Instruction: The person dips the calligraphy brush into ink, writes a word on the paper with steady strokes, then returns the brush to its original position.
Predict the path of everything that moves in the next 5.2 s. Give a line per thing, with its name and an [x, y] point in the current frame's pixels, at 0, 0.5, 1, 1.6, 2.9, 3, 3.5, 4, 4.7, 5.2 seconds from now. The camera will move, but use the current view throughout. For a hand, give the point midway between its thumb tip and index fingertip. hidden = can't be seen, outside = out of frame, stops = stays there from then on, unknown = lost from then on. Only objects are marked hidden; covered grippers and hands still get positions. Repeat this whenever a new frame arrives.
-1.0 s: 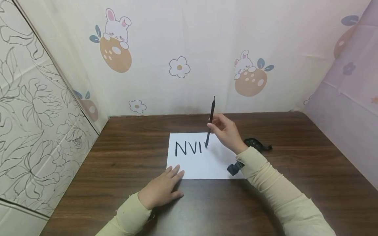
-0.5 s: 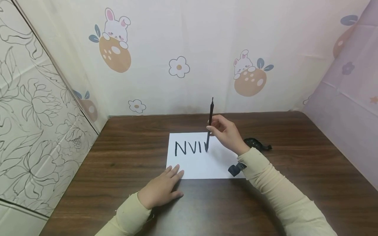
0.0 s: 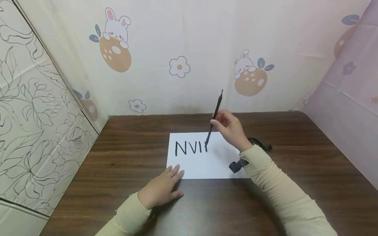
black calligraphy brush: [214, 119] [217, 116] [216, 118] [216, 119] [210, 124] [209, 124] [210, 123] [226, 114] [228, 116] [227, 118]
right hand: [218, 120] [221, 117] [220, 118] [220, 119] [214, 125] [213, 125] [214, 123] [230, 114] [232, 117] [231, 118]

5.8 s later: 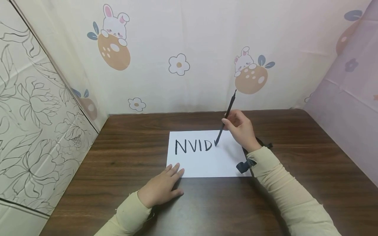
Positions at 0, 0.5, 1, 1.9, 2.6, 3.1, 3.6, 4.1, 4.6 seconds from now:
black calligraphy brush: [226, 118] [225, 120] [225, 121] [234, 113] [231, 116] [230, 119] [228, 122] [231, 117] [236, 113]
right hand: [230, 118] [230, 120] [229, 122] [238, 114] [235, 117] [234, 120] [232, 123] [235, 118] [241, 114]

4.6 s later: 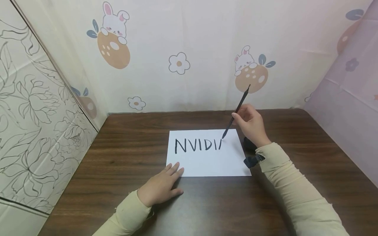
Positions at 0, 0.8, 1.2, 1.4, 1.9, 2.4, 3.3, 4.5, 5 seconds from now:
black calligraphy brush: [236, 112] [236, 115] [236, 117] [237, 118] [238, 120] [240, 119] [239, 116] stops
right hand: [241, 114] [240, 117] [241, 119] [241, 120] [242, 121] [244, 120] [243, 116] stops

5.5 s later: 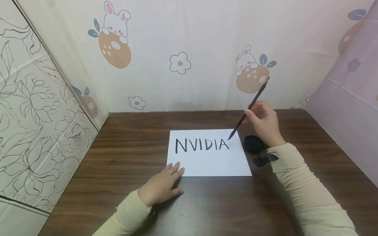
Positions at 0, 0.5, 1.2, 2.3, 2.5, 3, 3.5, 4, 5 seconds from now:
black calligraphy brush: [249, 109] [255, 104] [270, 99] [277, 107] [275, 111] [273, 118] [266, 127] [264, 131] [264, 135]
right hand: [253, 110] [260, 105] [274, 97] [285, 99] [283, 102] [281, 110] [273, 118] [272, 121] [271, 126]

